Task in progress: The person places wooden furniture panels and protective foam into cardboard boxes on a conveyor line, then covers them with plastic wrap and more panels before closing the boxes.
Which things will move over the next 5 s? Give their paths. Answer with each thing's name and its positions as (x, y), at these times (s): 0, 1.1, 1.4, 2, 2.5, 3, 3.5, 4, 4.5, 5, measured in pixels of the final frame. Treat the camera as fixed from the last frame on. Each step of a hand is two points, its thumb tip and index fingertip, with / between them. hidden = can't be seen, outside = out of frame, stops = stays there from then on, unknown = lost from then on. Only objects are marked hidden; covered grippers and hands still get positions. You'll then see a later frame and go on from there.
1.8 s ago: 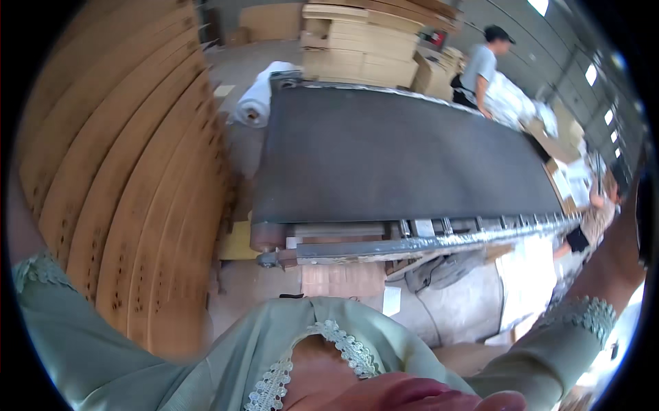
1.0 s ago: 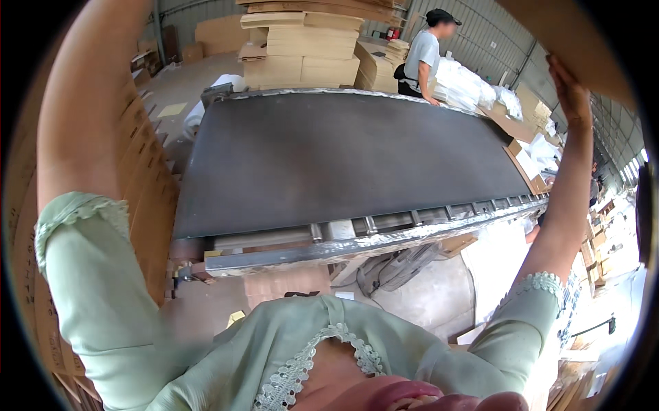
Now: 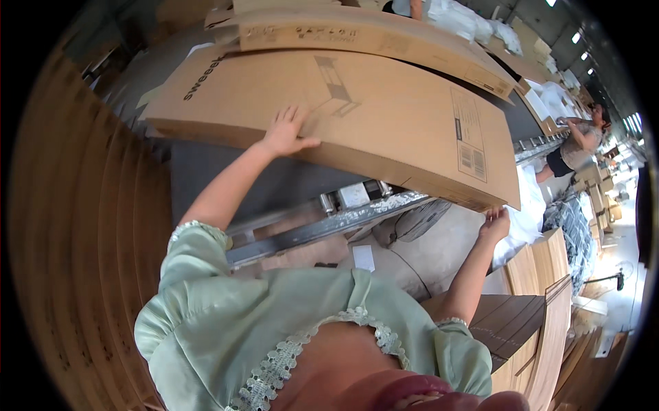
foam-lined sweeek cardboard box: (345, 118) (348, 109) (357, 114) (350, 143) (355, 140) (355, 148) (335, 165) (354, 167) (372, 163) (366, 161)
left hand: (315, 143)/(308, 113) (327, 154)/(309, 143) (367, 174)/(348, 165) (392, 206)/(381, 201) (348, 208)/(347, 196) (306, 211)/(318, 195) (312, 196)/(310, 190) (317, 118)/(322, 114) (321, 49)/(317, 33) (330, 198)/(334, 192)
right hand: (506, 213)/(503, 206) (454, 176)/(459, 172) (481, 174)/(484, 170) (495, 174)/(494, 174) (477, 195)/(490, 195) (443, 214)/(456, 210) (467, 238)/(464, 235) (462, 206)/(473, 205) (452, 205)/(463, 199) (448, 186)/(459, 180)

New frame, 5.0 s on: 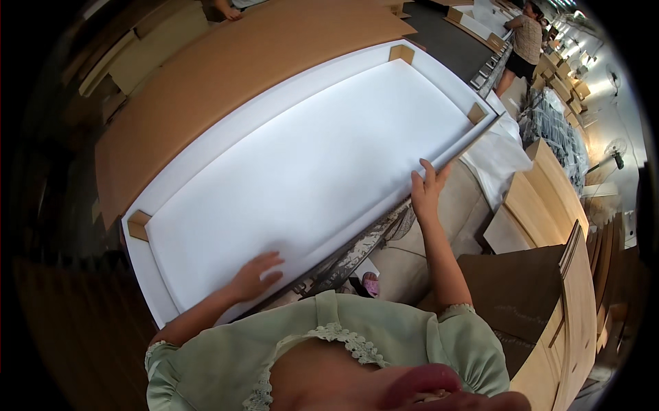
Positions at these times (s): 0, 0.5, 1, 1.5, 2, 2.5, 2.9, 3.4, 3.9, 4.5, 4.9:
foam-lined sweeek cardboard box: (304, 180) (314, 150) stops
narrow wooden panel with two round holes: (577, 313) (577, 313) (581, 323) (563, 333) (518, 297) (281, 214) (273, 193) (282, 187) (320, 173) stops
left hand: (274, 265)/(276, 252) (283, 248)/(286, 237) (372, 261)/(378, 255) (534, 291)/(530, 300) (451, 301)/(454, 283) (178, 314)/(170, 295) (207, 291)/(197, 279) (216, 286)/(193, 274) (359, 287)/(371, 274) outside outside
right hand: (413, 175)/(423, 160) (450, 172)/(461, 151) (562, 294)/(568, 281) (529, 347)/(539, 336) (539, 381)/(533, 357) (427, 159)/(417, 145) (335, 164)/(333, 161) (384, 236)/(377, 228) (479, 394)/(490, 390) outside outside

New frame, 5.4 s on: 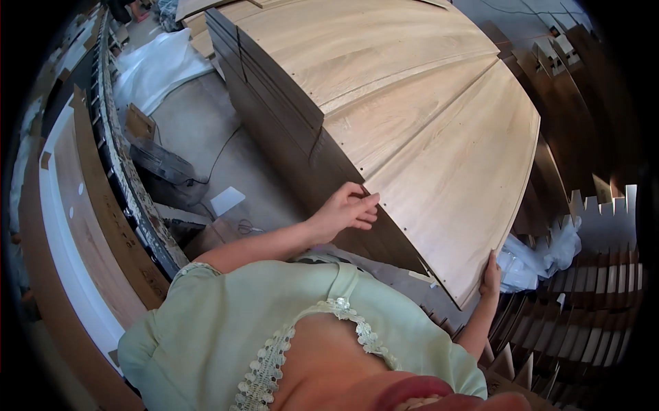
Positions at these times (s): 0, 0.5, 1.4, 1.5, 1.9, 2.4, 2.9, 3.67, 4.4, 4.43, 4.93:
wide grooved wooden panel: (463, 180) (439, 184) (279, 152) (281, 149) (261, 139) (124, 148) (83, 224) (75, 218) (77, 215) (77, 213) (88, 222)
left hand: (371, 193)/(366, 199) (347, 124)/(352, 124) (160, 94)/(142, 100) (203, 68)/(186, 71) (217, 37)/(200, 56) (54, 138)/(55, 155) (50, 293)/(60, 303) (65, 290)/(78, 305) (68, 292)/(80, 304) (68, 290)/(79, 302) (66, 265)/(67, 272)
right hand: (494, 251)/(482, 256) (504, 236)/(486, 227) (416, 204)/(389, 191) (420, 206)/(395, 192) (416, 196)/(389, 190) (232, 72)/(218, 79) (77, 139)/(76, 150) (65, 160)/(67, 167) (75, 175)/(81, 183) (76, 171)/(81, 180) (80, 153)/(88, 162)

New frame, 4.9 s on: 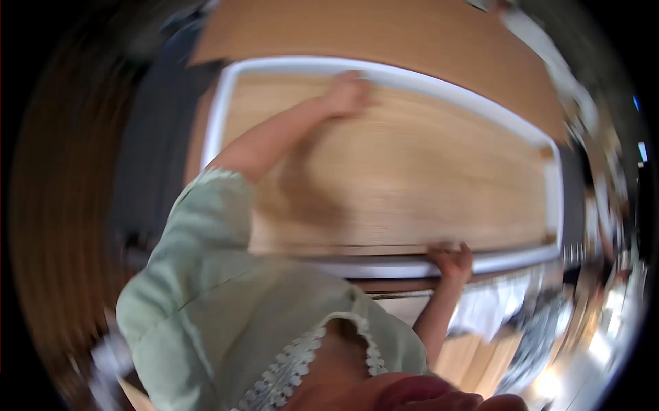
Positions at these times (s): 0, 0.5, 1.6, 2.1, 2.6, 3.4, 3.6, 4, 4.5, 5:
wide grooved wooden panel: (396, 170) (375, 167) (398, 168) (420, 168) (503, 175) stops
translucent white foam wrap sheet: (489, 308) (489, 308) (489, 308) (489, 308) (489, 308) (489, 308) (489, 308) (508, 312) (502, 294) (523, 306)
left hand: (369, 106)/(363, 98) (237, 217)/(238, 187) (247, 209)/(235, 175) (351, 139)/(348, 119) (357, 147)/(355, 128) (394, 204)/(414, 188) (393, 201)/(414, 186) (405, 201)/(419, 184) (521, 307)/(525, 305) (517, 318)/(523, 319)
right hand: (462, 244)/(445, 239) (383, 195)/(379, 176) (321, 220)/(307, 203) (358, 179)/(355, 163) (483, 357)/(490, 348) (484, 380)/(474, 379) (478, 373)/(468, 373) (468, 342)/(461, 342) (485, 310)/(477, 301) (507, 299)/(513, 298)

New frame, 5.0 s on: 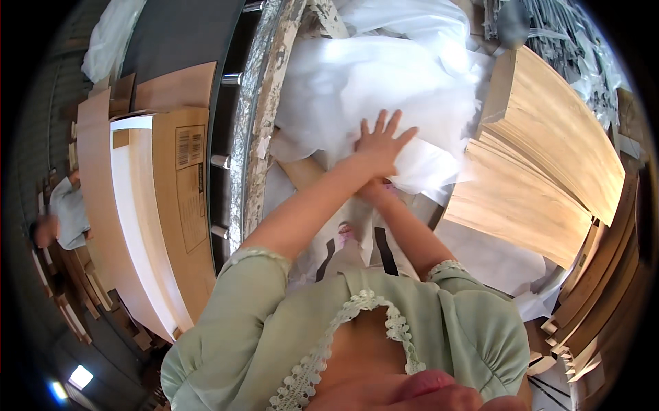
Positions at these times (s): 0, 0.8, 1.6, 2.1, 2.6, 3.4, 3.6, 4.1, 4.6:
translucent white foam wrap sheet: (381, 108) (382, 125) (357, 153) (320, 186) (328, 232) (162, 288) (176, 245) (228, 226) (213, 240)
left hand: (393, 147)/(405, 127) (291, 143)/(301, 142) (242, 181)/(276, 171) (176, 291)/(185, 271) (277, 325)/(281, 323) (179, 374)/(180, 373) (170, 334)/(178, 335) (181, 313)/(187, 316) (200, 343)/(184, 350)
right hand: (342, 165)/(349, 143) (387, 158)/(386, 151) (383, 175)/(377, 168) (465, 229)/(463, 233) (478, 132)/(472, 112) (56, 220)/(45, 200) (108, 188)/(98, 177) (146, 167)/(144, 154) (174, 137)/(166, 106)

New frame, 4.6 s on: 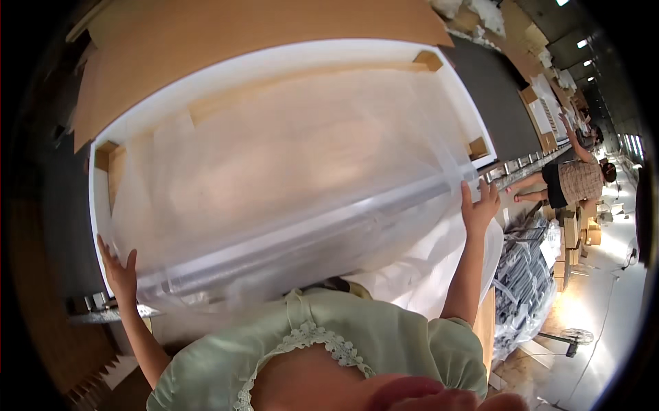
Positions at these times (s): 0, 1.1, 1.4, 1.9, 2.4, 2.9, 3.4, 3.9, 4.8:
foam-lined sweeek cardboard box: (288, 154) (277, 151) (268, 147) (260, 160) (272, 147) (272, 147) (272, 147) (272, 147) hidden
translucent white foam wrap sheet: (309, 206) (290, 199) (282, 196) (280, 201) (285, 201) (303, 206) (318, 210) (382, 268) (356, 221)
left hand: (130, 254)/(100, 237) (114, 247)/(116, 257) (133, 262)/(125, 268) (128, 256)/(128, 258) (213, 185)/(195, 165) unknown
right hand: (465, 187)/(482, 182) (491, 157)/(487, 167) (475, 181)/(470, 191) (483, 141)/(484, 140) (393, 122)/(394, 103) (404, 123)/(403, 109) (415, 356)/(426, 353) (369, 376)/(376, 382) (392, 346)/(389, 340)

